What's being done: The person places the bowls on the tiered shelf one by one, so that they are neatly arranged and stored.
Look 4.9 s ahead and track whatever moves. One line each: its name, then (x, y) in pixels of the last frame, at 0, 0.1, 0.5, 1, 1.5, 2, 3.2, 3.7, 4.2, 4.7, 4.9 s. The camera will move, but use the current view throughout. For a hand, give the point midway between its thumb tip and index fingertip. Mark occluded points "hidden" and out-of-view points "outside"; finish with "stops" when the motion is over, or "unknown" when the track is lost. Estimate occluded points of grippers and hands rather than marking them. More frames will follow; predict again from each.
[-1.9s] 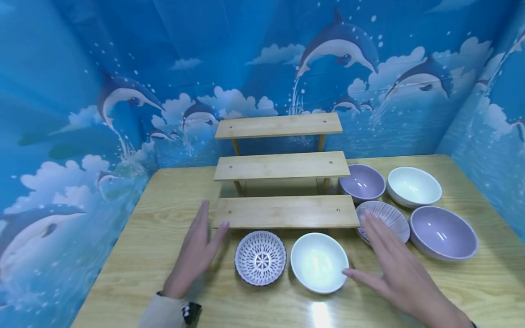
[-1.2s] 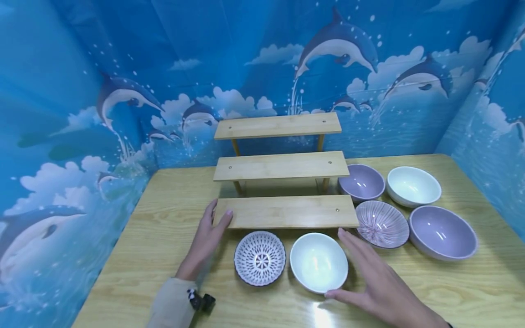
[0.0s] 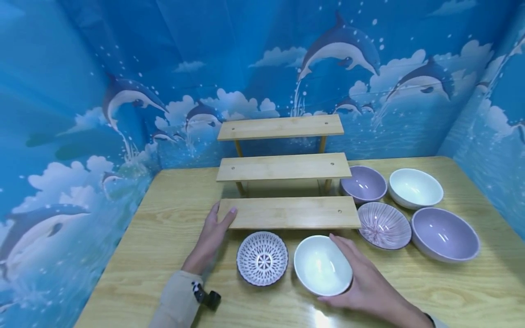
white bowl: (322, 265) (324, 264) (326, 261) (304, 197) (284, 132) (265, 119) (251, 115) stops
right hand: (322, 266) (323, 265) (325, 261) (306, 197) (285, 133) (266, 119) (257, 113) (281, 146) (298, 216) (287, 254) (281, 257)

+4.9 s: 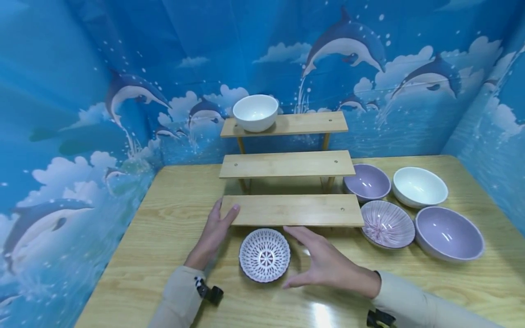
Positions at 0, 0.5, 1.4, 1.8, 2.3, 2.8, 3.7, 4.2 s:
black-and-white patterned bowl: (265, 255) (265, 255) (281, 247) (309, 196) (321, 134) (312, 117) (305, 111) (306, 111)
right hand: (282, 255) (267, 257) (283, 248) (313, 196) (323, 134) (315, 113) (314, 102) (374, 123)

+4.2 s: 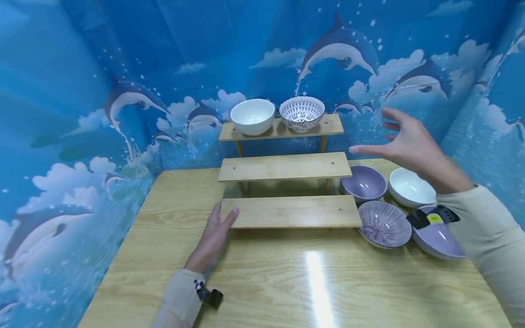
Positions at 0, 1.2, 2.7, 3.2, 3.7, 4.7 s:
plain purple bowl: (438, 239) (438, 239) (407, 201) (340, 175) (290, 161) (254, 157)
right hand: (368, 125) (450, 223) (410, 197) (341, 172) (293, 159) (256, 155)

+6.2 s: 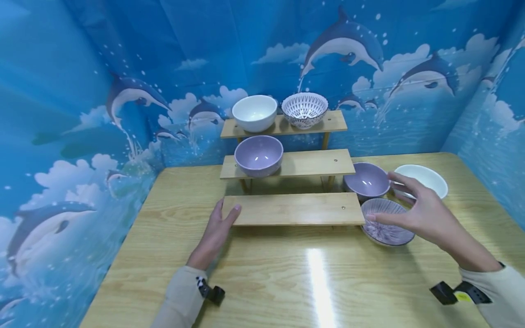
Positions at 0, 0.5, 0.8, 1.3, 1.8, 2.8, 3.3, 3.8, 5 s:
purple striped bowl: (386, 222) (386, 222) (386, 222) (387, 222) (406, 214) (365, 168) (330, 158) (312, 154) (314, 155)
right hand: (380, 192) (396, 216) (390, 219) (388, 221) (408, 212) (365, 164) (330, 156) (314, 151) (397, 167)

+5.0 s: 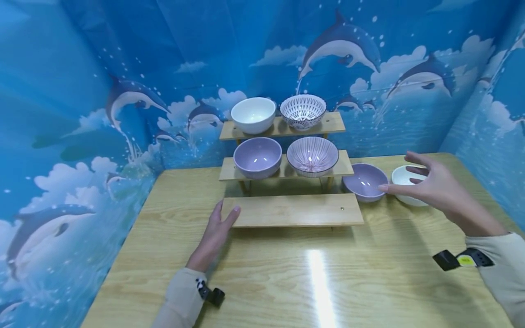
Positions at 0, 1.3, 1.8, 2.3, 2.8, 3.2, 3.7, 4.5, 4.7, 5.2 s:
white bowl: (408, 183) (415, 184) (423, 184) (430, 184) (397, 197) (360, 207) (318, 211) (271, 208) (264, 206) (258, 206)
right hand: (395, 167) (415, 187) (424, 186) (432, 183) (401, 195) (362, 203) (320, 209) (275, 207) (267, 206) (258, 206)

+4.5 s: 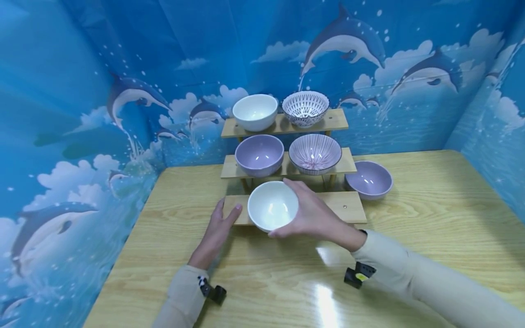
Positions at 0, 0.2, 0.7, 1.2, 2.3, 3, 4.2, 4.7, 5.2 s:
white bowl: (273, 206) (266, 205) (260, 204) stops
plain purple bowl: (369, 179) (369, 179) (369, 179) (369, 179) (369, 179) (369, 179) (384, 184) (390, 185) (356, 195)
right hand: (277, 205) (269, 205) (259, 205) (286, 205) (387, 191) (379, 184) (392, 184) (401, 185) (366, 197)

